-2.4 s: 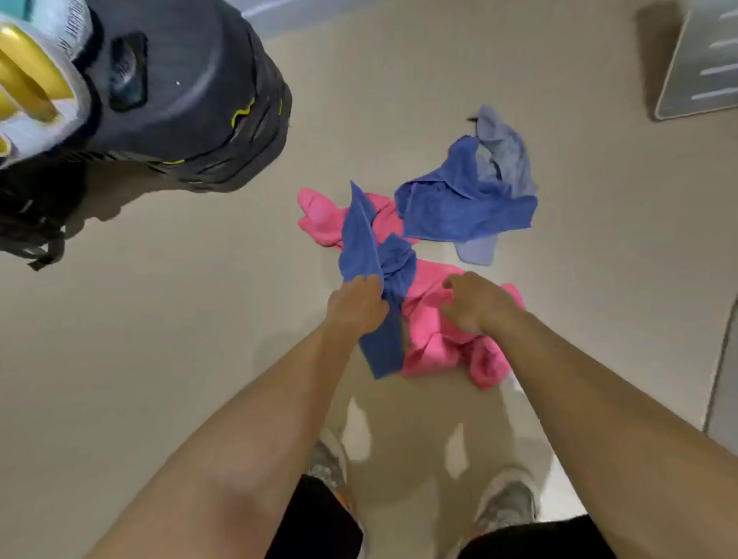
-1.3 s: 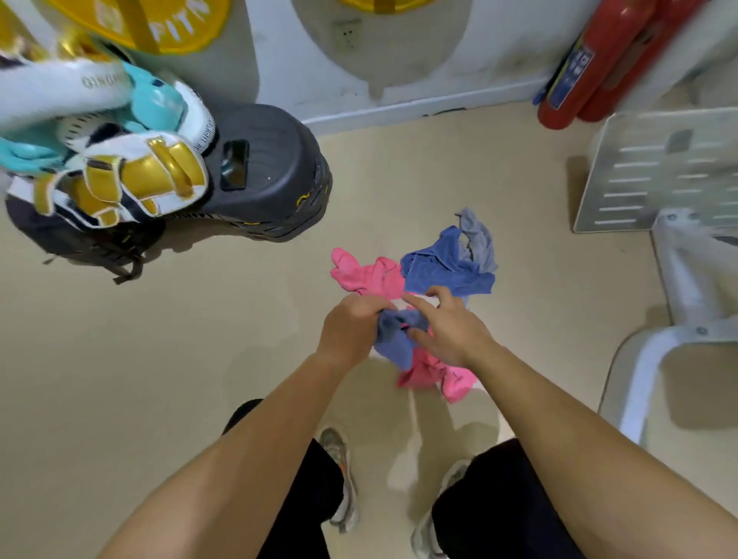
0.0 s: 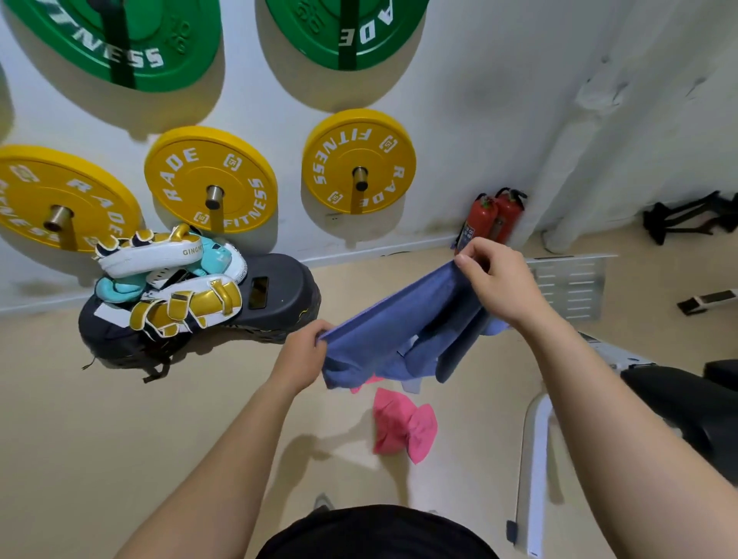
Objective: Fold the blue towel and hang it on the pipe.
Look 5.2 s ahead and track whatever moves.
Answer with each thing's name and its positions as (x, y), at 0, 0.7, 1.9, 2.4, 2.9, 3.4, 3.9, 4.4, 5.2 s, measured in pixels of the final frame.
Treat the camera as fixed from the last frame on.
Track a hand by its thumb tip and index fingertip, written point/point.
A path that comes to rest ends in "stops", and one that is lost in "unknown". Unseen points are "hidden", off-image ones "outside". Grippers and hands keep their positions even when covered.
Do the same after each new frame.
blue towel: (406, 332) (404, 396) (414, 389) (407, 377) (404, 378) (408, 389) (398, 379) (389, 382) (383, 356)
left hand: (319, 340)/(337, 340) (396, 347)/(399, 343) (386, 351)/(393, 347) (396, 339)/(398, 337) (394, 342)/(399, 338) (394, 343)/(404, 339) (390, 339)/(397, 340) (374, 332)/(379, 333) (332, 286)/(337, 285)
right hand: (462, 255)/(465, 270) (409, 345)/(412, 349) (429, 349)/(434, 351) (433, 356)/(418, 341) (411, 345)/(422, 351) (411, 338)/(431, 359) (427, 353)/(442, 378) (398, 366)/(410, 368) (446, 390)/(447, 383)

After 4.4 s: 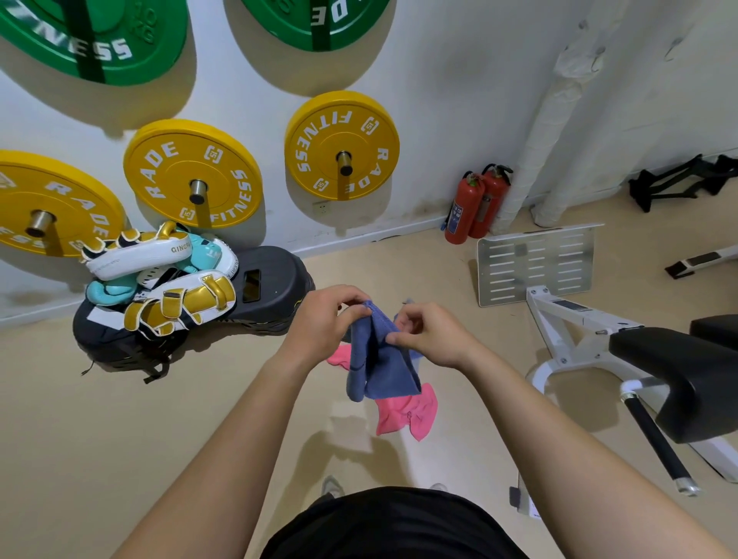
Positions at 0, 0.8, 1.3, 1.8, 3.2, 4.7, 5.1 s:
blue towel: (381, 355) (374, 331) (375, 339) (384, 324) (386, 355) (371, 343) (369, 331)
left hand: (363, 308)/(368, 308) (318, 265)/(324, 264) (297, 269)/(298, 268) (297, 265)/(299, 266) (384, 340)/(386, 336) (333, 325)/(318, 325) (355, 305)/(350, 287)
right hand: (389, 339)/(401, 340) (438, 360)/(439, 353) (459, 352)/(437, 362) (454, 322)/(466, 319) (393, 341)/(386, 331) (411, 306)/(410, 315) (414, 313)/(406, 291)

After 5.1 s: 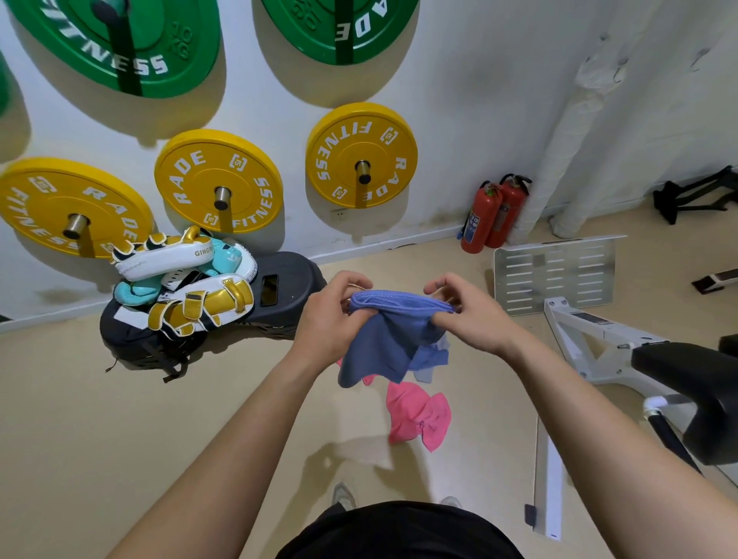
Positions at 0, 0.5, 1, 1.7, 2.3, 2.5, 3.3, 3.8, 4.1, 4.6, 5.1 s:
blue towel: (387, 334) (391, 318) (412, 303) (404, 329) (402, 344) (405, 340) (476, 339) (537, 296) (568, 236) (593, 147) (581, 139)
left hand: (374, 308)/(369, 290) (384, 330)/(381, 311) (347, 331)/(343, 334) (337, 299)/(329, 317) (405, 318)/(402, 322) (406, 322)/(412, 319) (506, 301)/(493, 296) (585, 234)/(566, 241) (608, 153)/(598, 161) (627, 65)/(611, 76) (608, 69)/(598, 78)
right hand: (432, 318)/(424, 296) (390, 270)/(386, 281) (484, 244)/(489, 259) (473, 300)/(475, 307) (410, 328)/(413, 315) (399, 336)/(408, 315) (562, 308)/(557, 310) (621, 239)/(627, 244) (637, 158)/(641, 167) (655, 68)/(661, 72) (635, 68)/(640, 67)

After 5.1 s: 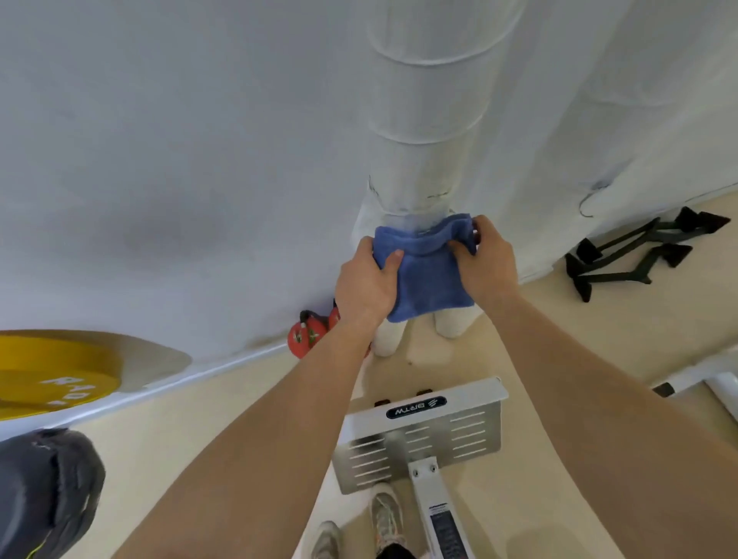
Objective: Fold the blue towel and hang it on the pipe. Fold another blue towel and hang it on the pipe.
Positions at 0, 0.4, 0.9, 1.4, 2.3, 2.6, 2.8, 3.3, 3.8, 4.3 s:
blue towel: (426, 269) (423, 280) (427, 280) (422, 273) (422, 278) (421, 280) (425, 278) (423, 290) stops
left hand: (394, 247)/(382, 256) (395, 260)/(373, 265) (431, 300)/(406, 258) (411, 285)/(407, 262) (414, 289)/(415, 255) (418, 288)/(418, 253) (419, 288)/(406, 245) (327, 331)/(306, 296) outside outside
right hand: (456, 239)/(465, 242) (451, 253)/(468, 241) (435, 298)/(437, 242) (436, 284)/(438, 259) (434, 282)/(434, 250) (433, 283)/(434, 250) (437, 283)/(441, 240) (362, 325)/(362, 287) outside outside

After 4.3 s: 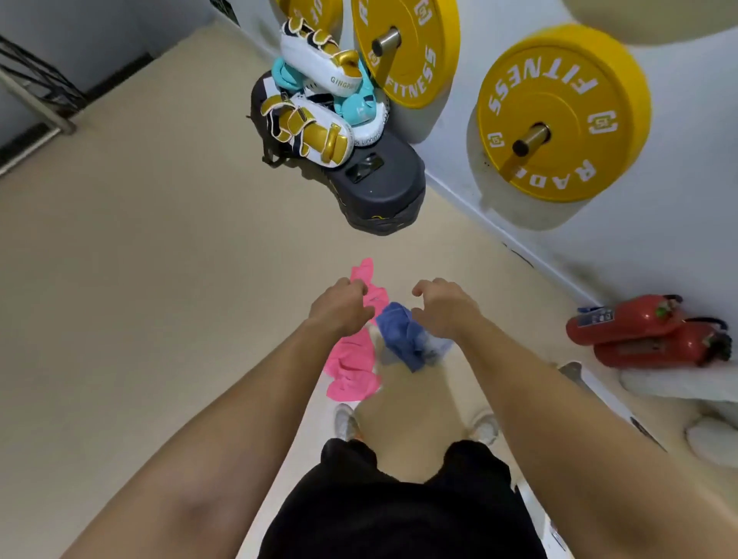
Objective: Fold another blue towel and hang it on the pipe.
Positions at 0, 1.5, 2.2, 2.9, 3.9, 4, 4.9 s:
blue towel: (402, 334) (403, 331) (361, 333) (371, 474) (327, 433) (340, 433) (318, 418)
left hand: (370, 306)/(362, 289) (401, 306)/(401, 308) (379, 319)/(379, 324) (320, 412)/(303, 416) (268, 365)/(249, 376) (268, 354)/(255, 367) (313, 391)/(318, 410)
right hand: (417, 305)/(418, 292) (417, 325)/(417, 326) (369, 341)/(374, 342) outside (338, 471)/(328, 475) (363, 489)/(354, 491) (314, 434)/(325, 426)

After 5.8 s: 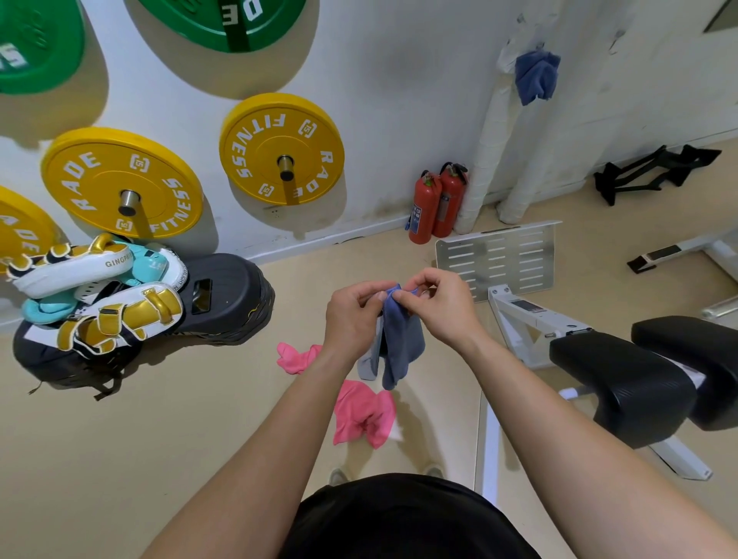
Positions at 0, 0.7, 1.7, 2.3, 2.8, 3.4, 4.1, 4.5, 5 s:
blue towel: (400, 335) (376, 331) (352, 337) (352, 342) (358, 331) (385, 296) (385, 367) (385, 329) (366, 343)
left hand: (380, 297)/(395, 286) (358, 286)/(375, 287) (303, 288)/(320, 288) (270, 289)/(283, 286) (266, 279)/(278, 277) (294, 271)/(300, 268) (380, 327)/(387, 316) (377, 316)/(378, 305) (351, 315)/(361, 303)
right hand: (396, 293)/(407, 297) (393, 295)/(392, 297) (419, 331)/(407, 328) (444, 341)/(421, 348) (429, 340)/(440, 341) (470, 249)/(474, 256) (399, 327)/(387, 324) (392, 325)/(372, 314) (397, 330)/(394, 316)

